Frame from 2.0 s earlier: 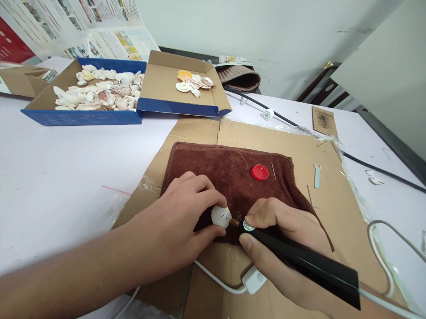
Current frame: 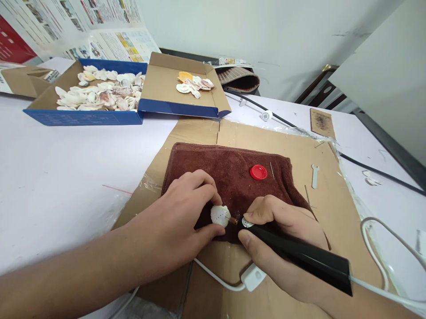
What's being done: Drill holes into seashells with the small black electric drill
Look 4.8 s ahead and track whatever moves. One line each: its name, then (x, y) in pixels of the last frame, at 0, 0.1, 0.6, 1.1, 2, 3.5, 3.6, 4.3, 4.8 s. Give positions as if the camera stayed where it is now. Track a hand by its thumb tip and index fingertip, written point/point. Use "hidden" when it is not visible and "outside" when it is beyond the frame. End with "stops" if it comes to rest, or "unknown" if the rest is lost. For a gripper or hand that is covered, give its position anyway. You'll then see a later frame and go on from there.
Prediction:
small black electric drill: (293, 252) (293, 252) (293, 251) (292, 252) (292, 252) (281, 222) (280, 219) (273, 214) (270, 207)
right hand: (246, 226)/(260, 237) (246, 226)/(260, 237) (247, 226)/(263, 240) (246, 225)/(263, 239) (248, 225)/(265, 240) (238, 216)/(257, 225) (237, 214)/(256, 224) (231, 214)/(253, 223) (232, 212)/(251, 221)

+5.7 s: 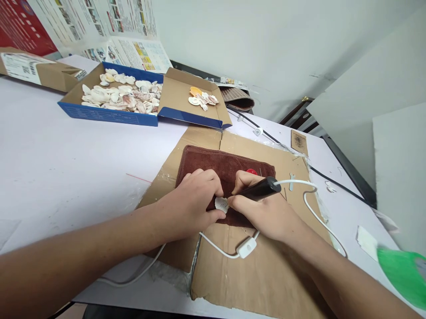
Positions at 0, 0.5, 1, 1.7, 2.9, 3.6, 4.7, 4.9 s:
small black electric drill: (256, 191) (250, 185) (247, 183) (257, 191) (255, 194) (253, 185) (261, 192) (275, 194)
left hand: (218, 212)/(219, 203) (219, 212)/(216, 204) (219, 212)/(217, 203) (219, 212)/(217, 203) (219, 212)/(217, 203) (218, 207)/(218, 204) (249, 263)/(243, 256) (246, 264)/(243, 256)
right hand: (232, 198)/(243, 202) (232, 196)/(241, 198) (229, 194)/(240, 195) (233, 198)/(244, 202) (231, 200)/(245, 205) (230, 197)/(231, 191) (235, 201)/(237, 196) (245, 197)/(245, 193)

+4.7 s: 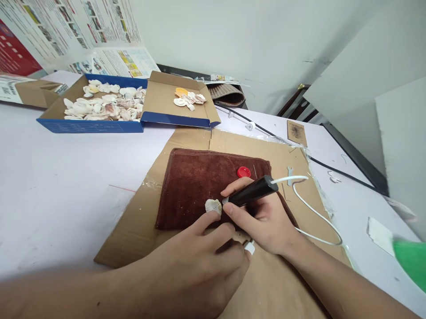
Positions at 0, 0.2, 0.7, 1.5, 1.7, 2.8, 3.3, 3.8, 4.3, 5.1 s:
white scallop seashell: (213, 207) (218, 206) (213, 207) (222, 210) (223, 208) (204, 203) (204, 203) (210, 205) (209, 202) (215, 205)
small black electric drill: (250, 192) (263, 193) (255, 194) (254, 179) (252, 176) (258, 183) (259, 203) (280, 197) (268, 194) (268, 191)
left hand: (241, 272)/(238, 263) (238, 274)/(237, 264) (237, 271)/(237, 260) (239, 273)/(240, 257) (238, 273)/(234, 260) (239, 276)/(238, 258) (235, 270)/(233, 261) (205, 207)/(220, 190) (206, 212)/(216, 192) (214, 207)/(211, 200)
right hand: (223, 204)/(225, 198) (232, 199)/(232, 195) (227, 201)/(227, 197) (235, 178)/(234, 188) (235, 177)/(234, 181) (236, 187)/(234, 184) (226, 197)/(239, 196) (245, 181)/(252, 177) (239, 180)/(238, 169) (243, 175)/(239, 172)

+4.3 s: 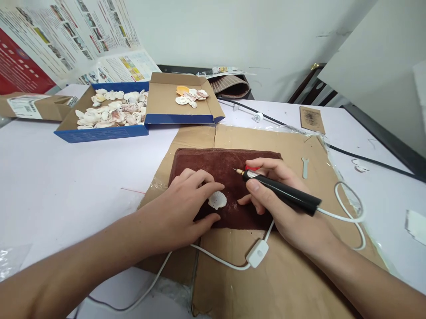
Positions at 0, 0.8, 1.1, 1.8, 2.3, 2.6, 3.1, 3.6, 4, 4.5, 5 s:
white scallop seashell: (217, 200) (223, 204) (224, 206) (220, 207) (219, 203) stops
small black electric drill: (280, 191) (279, 188) (289, 196) (299, 213) (290, 220) (278, 221) (277, 218) stops
left hand: (215, 211)/(224, 190) (222, 205)/(219, 199) (223, 211)/(219, 203) (222, 202)/(225, 198) (217, 194)/(216, 201) (216, 196)/(218, 202) (215, 197)/(217, 203) (218, 195)/(220, 201) (221, 196)/(221, 205) (221, 196)/(220, 205) (219, 196)/(218, 206)
right hand: (246, 177)/(246, 165) (250, 171)/(246, 168) (249, 185)/(248, 169) (248, 194)/(257, 186) (242, 208)/(253, 206) (236, 210)/(244, 212) (235, 207)/(242, 209) (239, 207)/(243, 209) stops

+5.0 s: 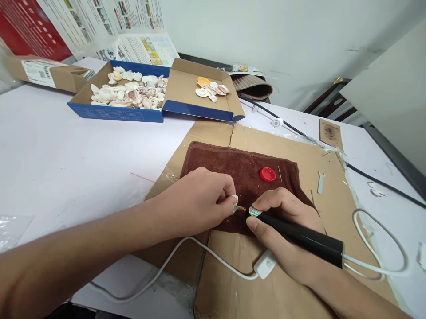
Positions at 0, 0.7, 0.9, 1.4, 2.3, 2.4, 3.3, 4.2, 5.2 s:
small black electric drill: (294, 232) (293, 233) (293, 235) (293, 240) (295, 223) (294, 219) (287, 254) (291, 248) (291, 250)
right hand: (252, 213)/(259, 218) (250, 213)/(258, 219) (250, 214)/(257, 219) (247, 218)/(262, 223) (250, 208)/(266, 217) (251, 206)/(264, 215) (249, 219)/(258, 232) (251, 220)/(264, 231) (252, 219)/(264, 232)

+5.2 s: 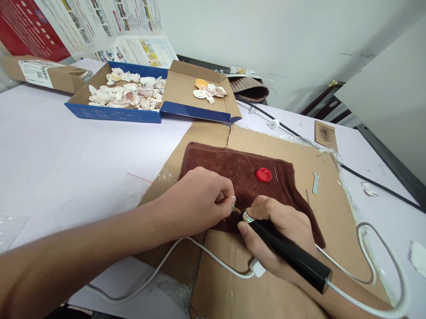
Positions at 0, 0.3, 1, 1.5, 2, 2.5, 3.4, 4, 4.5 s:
white scallop seashell: (232, 204) (233, 203) (235, 203) (234, 202) (225, 192) (225, 191) (235, 200) stops
small black electric drill: (285, 248) (285, 247) (289, 245) (291, 247) (326, 217) (296, 217) (287, 230) (285, 237) (284, 238)
left hand: (226, 200)/(227, 211) (227, 200)/(228, 211) (227, 203)/(228, 213) (226, 202)/(229, 212) (227, 181)/(234, 177) (252, 255)/(241, 249) (228, 202)/(241, 191) (223, 201)/(243, 195) (226, 202)/(240, 200)
right hand: (248, 218)/(259, 230) (246, 217)/(260, 230) (248, 215)/(259, 225) (251, 219)/(264, 231) (276, 198)/(287, 204) (254, 199)/(265, 199) (250, 212)/(257, 217) (248, 217)/(256, 220) (248, 217)/(256, 222)

